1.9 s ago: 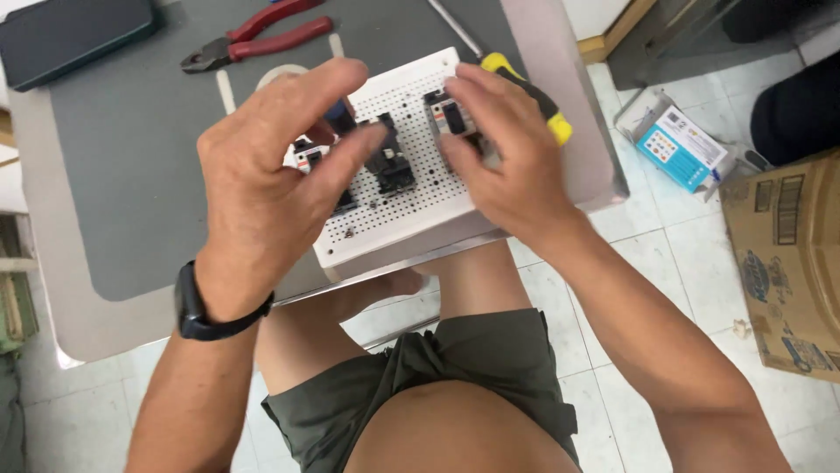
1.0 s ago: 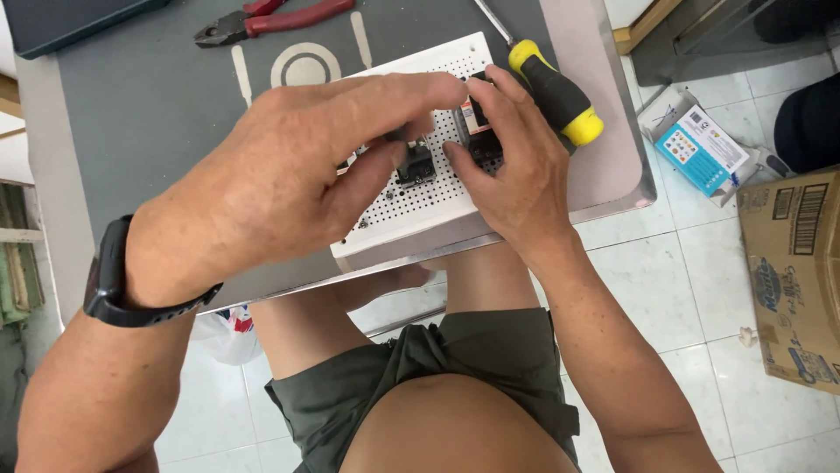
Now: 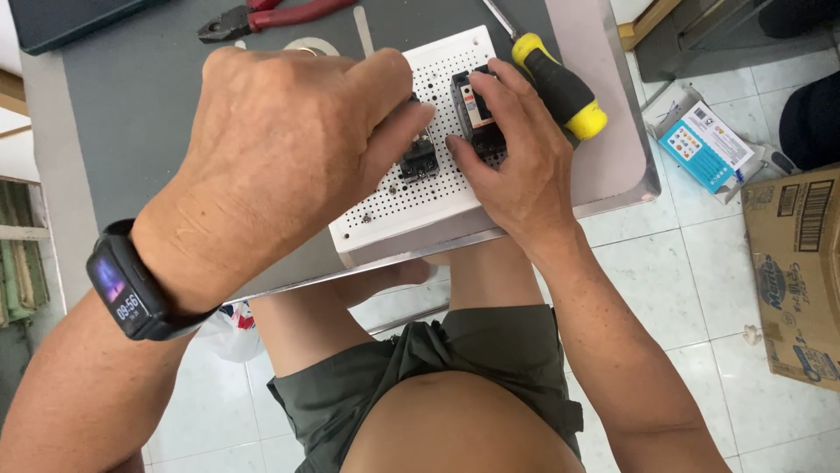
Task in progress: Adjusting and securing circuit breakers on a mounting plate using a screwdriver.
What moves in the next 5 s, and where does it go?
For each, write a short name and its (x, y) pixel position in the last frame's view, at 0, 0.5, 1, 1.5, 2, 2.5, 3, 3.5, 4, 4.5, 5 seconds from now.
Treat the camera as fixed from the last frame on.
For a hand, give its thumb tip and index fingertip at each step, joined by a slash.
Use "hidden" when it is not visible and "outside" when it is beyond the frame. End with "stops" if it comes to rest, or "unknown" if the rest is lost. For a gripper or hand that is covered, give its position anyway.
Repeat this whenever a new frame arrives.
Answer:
black precision screwdriver with blue cap: hidden hidden hidden hidden (401, 115) (383, 116) (400, 126) (395, 121) (389, 124) stops
left hand: (414, 107)/(362, 121) (395, 125)/(388, 124) (426, 134)/(385, 130) (422, 131)/(383, 118) (414, 117)/(417, 105) (398, 114)/(401, 27) (395, 135)/(451, 50) (393, 135)/(431, 57) (398, 147)/(419, 32) (409, 134)/(425, 48) (388, 144)/(417, 45)

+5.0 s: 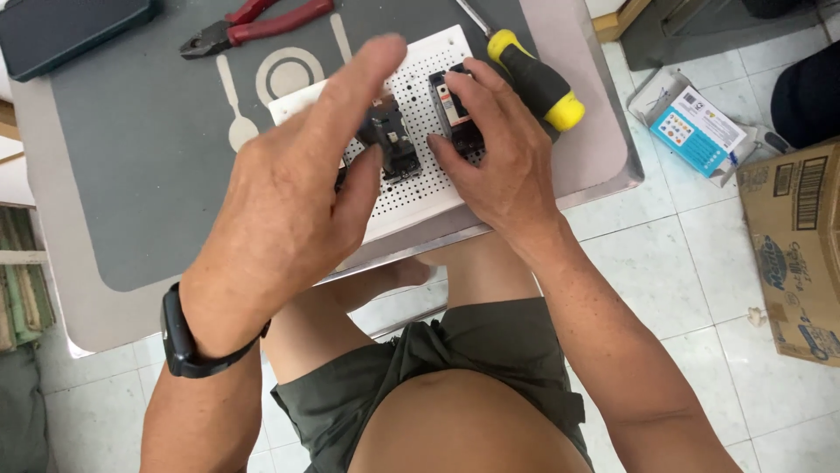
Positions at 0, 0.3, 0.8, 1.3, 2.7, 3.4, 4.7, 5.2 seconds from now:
black precision screwdriver with blue cap: (367, 133) (371, 131) (358, 126) (365, 133) (370, 127) (375, 128) outside outside
left hand: (369, 148)/(386, 50) (365, 148)/(387, 55) (391, 136)/(370, 55) (372, 150)/(379, 45) (380, 134)/(389, 60) (380, 140)/(393, 61) outside (317, 10)/outside
right hand: (438, 128)/(452, 76) (438, 128)/(452, 77) (437, 128)/(452, 77) (437, 128)/(452, 79) (437, 127)/(452, 78) (438, 127)/(453, 78) (438, 125)/(454, 70) (441, 141)/(462, 94)

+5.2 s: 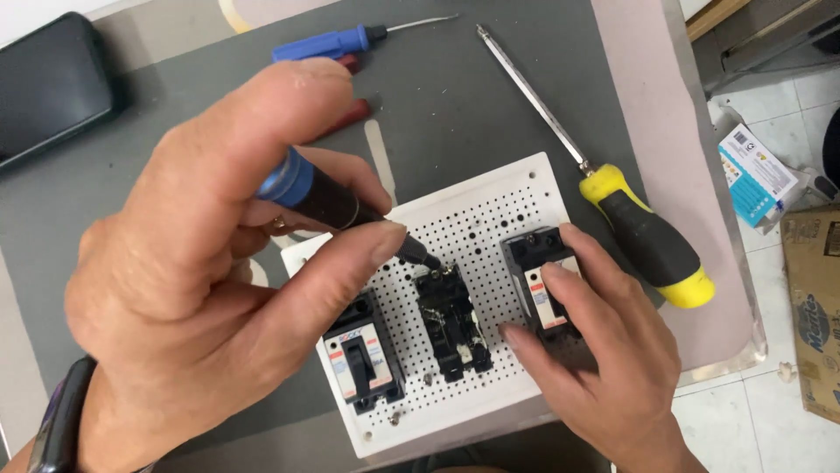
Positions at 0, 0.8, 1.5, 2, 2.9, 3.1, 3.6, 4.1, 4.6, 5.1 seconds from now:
black precision screwdriver with blue cap: (344, 213) hidden hidden (461, 321) (465, 300) (456, 297) hidden hidden hidden (520, 336)
left hand: (362, 215)/(273, 82) (441, 239)/(424, 144) (441, 259)/(439, 194) (450, 274)/(461, 237) (450, 277)/(466, 271) (447, 290)/(463, 292) (491, 326)/(504, 342) (481, 292)/(506, 308) (555, 274)/(398, 306) (592, 336)/(507, 319)
right hand: (510, 315)/(550, 272) (511, 319)/(553, 275) (513, 319)/(552, 274) (524, 313)/(553, 274) (517, 317)/(558, 269) (517, 312)/(555, 271) (523, 310)/(552, 272) (520, 309)/(555, 275) (514, 317)/(553, 275) (613, 438)/(707, 309)

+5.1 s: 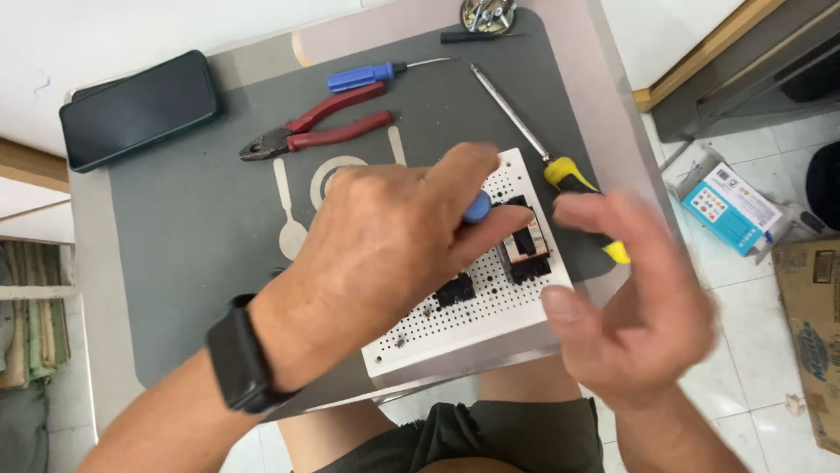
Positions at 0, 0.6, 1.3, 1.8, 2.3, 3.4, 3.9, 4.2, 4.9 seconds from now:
black precision screwdriver with blue cap: (475, 210) (483, 203) (458, 216) (467, 215) (467, 205) (469, 212) (464, 213) (459, 209) (446, 199)
left hand: (518, 212)/(466, 195) (447, 325)/(424, 195) (431, 309)/(414, 218) (431, 309)/(416, 223) (430, 312)/(416, 223) (431, 314)/(418, 223) (429, 313)/(418, 223) (429, 316)/(416, 213) (431, 315)/(412, 206)
right hand: (533, 276)/(580, 193) (450, 189)/(460, 160) (460, 214)/(437, 200) (462, 218)/(427, 187) (438, 197)/(446, 193) (464, 215)/(425, 169) (438, 222)/(435, 182) (430, 213)/(445, 199) (438, 205)/(409, 173)

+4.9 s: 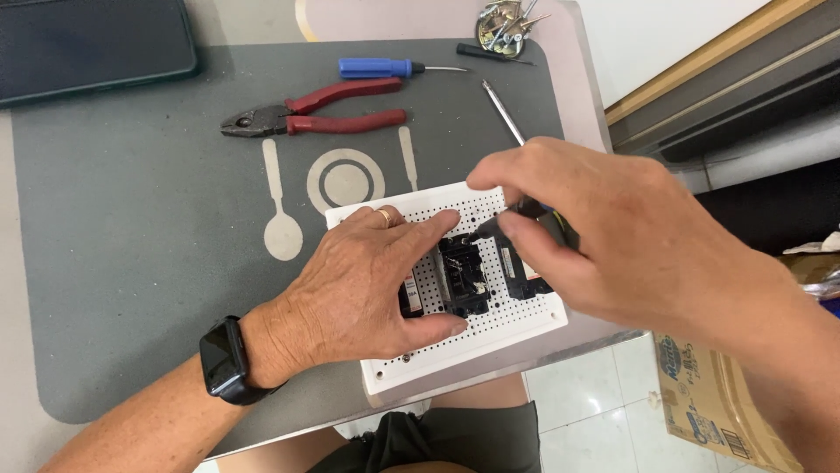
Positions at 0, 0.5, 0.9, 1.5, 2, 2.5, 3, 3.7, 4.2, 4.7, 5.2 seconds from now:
left hand: (460, 327)/(452, 213) (459, 327)/(452, 214) (460, 327)/(452, 216) (462, 328)/(454, 215) (460, 327)/(454, 215) (407, 361)/(447, 219) (384, 343)/(432, 221) (382, 343)/(432, 227) (384, 343)/(432, 236) stops
right hand: (509, 219)/(482, 182) (514, 222)/(487, 183) (512, 226)/(476, 180) (499, 223)/(463, 173) (525, 222)/(479, 164) (498, 223)/(486, 165) (491, 199)/(493, 155) (523, 223)/(474, 167) (513, 212)/(482, 178) (524, 210)/(492, 174) (523, 219)/(488, 180)

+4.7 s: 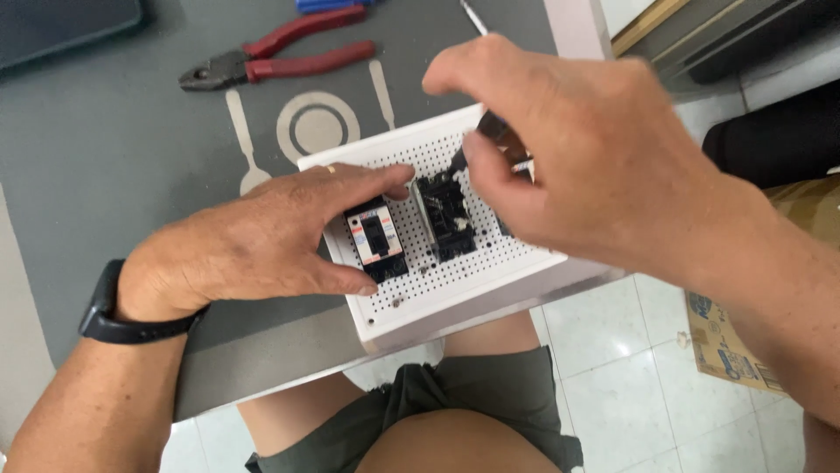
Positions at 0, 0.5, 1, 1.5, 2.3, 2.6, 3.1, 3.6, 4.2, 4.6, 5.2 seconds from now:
black precision screwdriver with blue cap: (487, 131) (497, 143) (499, 142) (502, 140) (506, 136) (506, 137) (488, 135) (494, 147) (495, 138) (500, 134) (480, 137)
right hand: (492, 129)/(449, 90) (494, 141)/(450, 100) (484, 134)/(458, 109) (473, 150)/(470, 105) (479, 156)/(466, 108) (480, 165)/(462, 105) (496, 156)/(446, 86) (500, 159)/(444, 118) (454, 137)/(470, 116) (467, 138)/(460, 86) (478, 142)/(431, 92)

